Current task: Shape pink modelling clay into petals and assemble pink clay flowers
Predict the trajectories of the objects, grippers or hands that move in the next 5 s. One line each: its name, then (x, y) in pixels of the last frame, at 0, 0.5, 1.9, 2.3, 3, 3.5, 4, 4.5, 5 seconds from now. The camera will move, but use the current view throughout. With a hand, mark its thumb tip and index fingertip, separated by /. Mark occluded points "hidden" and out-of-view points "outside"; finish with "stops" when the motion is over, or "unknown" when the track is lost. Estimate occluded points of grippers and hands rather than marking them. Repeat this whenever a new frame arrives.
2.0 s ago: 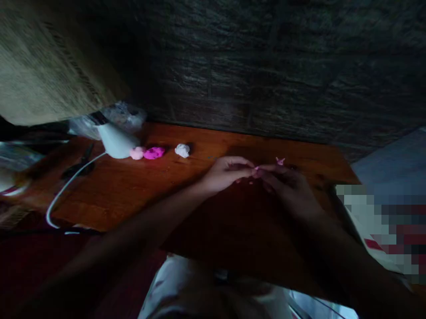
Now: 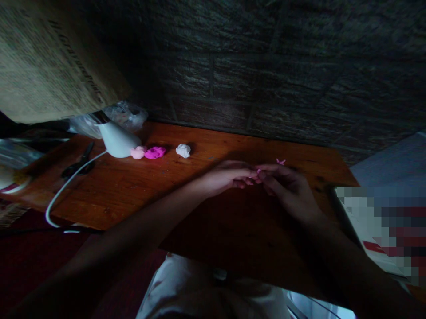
small pink clay petal piece: (259, 171) (258, 171) (259, 170) (253, 165) (254, 166) (255, 175) stops
left hand: (258, 175)/(258, 177) (257, 176)/(258, 176) (261, 173)/(258, 174) (252, 165)/(251, 162) (253, 167)/(252, 165) (247, 187)/(249, 187) (254, 177)/(259, 176) (254, 176)/(258, 174) (251, 175)/(253, 176)
right hand: (257, 176)/(252, 172) (258, 176)/(252, 172) (260, 176)/(256, 167) (255, 182)/(250, 178) (255, 184)/(250, 185) (255, 178)/(252, 174) (254, 176)/(250, 176) (256, 176)/(252, 171) (252, 174)/(248, 174)

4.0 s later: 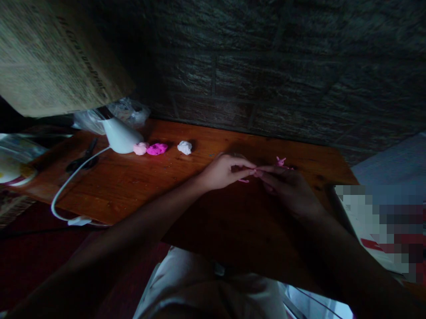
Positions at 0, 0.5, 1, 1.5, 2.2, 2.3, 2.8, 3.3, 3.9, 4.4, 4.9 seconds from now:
left hand: (254, 174)/(259, 173) (254, 173)/(258, 172) (251, 172)/(253, 173) (251, 169)/(251, 175) (251, 166)/(254, 167) (251, 167)/(254, 168) (255, 168)/(258, 166) (258, 169)/(262, 166) (258, 169)/(262, 169) (258, 171)/(260, 170) (257, 172)/(257, 173)
right hand: (255, 172)/(250, 173) (256, 172)/(253, 168) (252, 171)/(248, 171) (252, 170)/(247, 172) (248, 169)/(250, 173) (248, 169)/(250, 174) (258, 168)/(253, 173) (265, 168)/(256, 173) stops

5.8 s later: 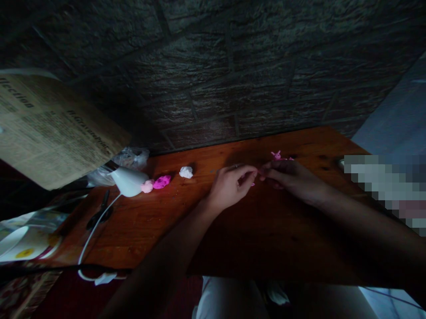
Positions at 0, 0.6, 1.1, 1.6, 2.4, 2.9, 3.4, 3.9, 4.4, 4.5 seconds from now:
small pink clay petal piece: (258, 170) (246, 160) (250, 163) (254, 170) (258, 172) (255, 172) (256, 172) (258, 170) stops
left hand: (255, 174)/(259, 175) (246, 163)/(249, 159) (249, 162)/(252, 165) (256, 169)/(251, 169) (261, 173)/(252, 174) (259, 172)/(253, 173) (261, 177)/(255, 172) (264, 178)/(257, 169) (258, 172)/(254, 166) (258, 172)/(254, 166)
right hand: (257, 170)/(259, 179) (260, 181)/(259, 184) (264, 182)/(258, 186) (265, 174)/(257, 177) (259, 172)/(255, 177) (259, 172)/(253, 172) (254, 177)/(252, 177) (258, 171)/(256, 174) stops

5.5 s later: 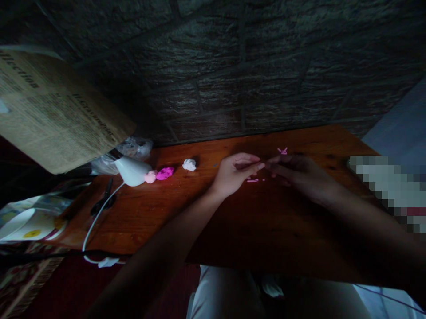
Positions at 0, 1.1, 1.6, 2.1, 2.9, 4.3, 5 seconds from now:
small pink clay petal piece: (265, 164) (256, 161) (266, 166) (268, 165) (264, 163) (253, 159) (260, 166)
left hand: (266, 166)/(260, 162) (258, 160)/(257, 160) (268, 166)/(269, 178) (270, 168)/(272, 175) (265, 163)/(263, 170) (254, 157)/(255, 162) (262, 165)/(264, 172)
right hand: (263, 167)/(262, 170) (270, 199)/(271, 203) (265, 173)/(263, 176) (266, 168)/(262, 171) (266, 165)/(261, 168) (263, 168)/(257, 169) (261, 169)/(257, 171)

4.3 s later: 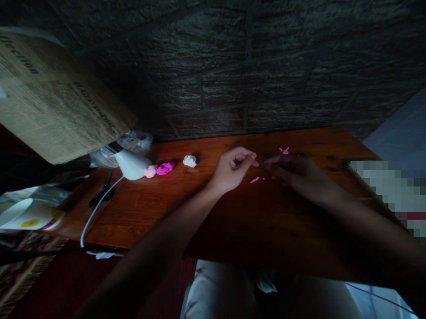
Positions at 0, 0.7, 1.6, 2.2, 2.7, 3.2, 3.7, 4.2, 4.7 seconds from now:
small pink clay petal piece: (255, 157) (261, 164) (262, 160) (261, 163) (262, 164) (265, 162) (264, 164) (268, 164) (272, 160)
left hand: (256, 155)/(256, 160) (263, 163)/(265, 170) (263, 160)/(262, 165) (260, 164)/(259, 169) (261, 164)/(259, 170) (267, 163)/(266, 171) (268, 169)/(268, 174) (267, 169)/(267, 171) (258, 171)/(258, 171)
right hand: (264, 167)/(258, 167) (262, 167)/(258, 169) (264, 166)/(260, 168) (263, 166)/(259, 168) (264, 165)/(260, 170) (268, 163)/(260, 165) (267, 164)/(261, 164) (265, 164)/(265, 172) (272, 158)/(275, 150)

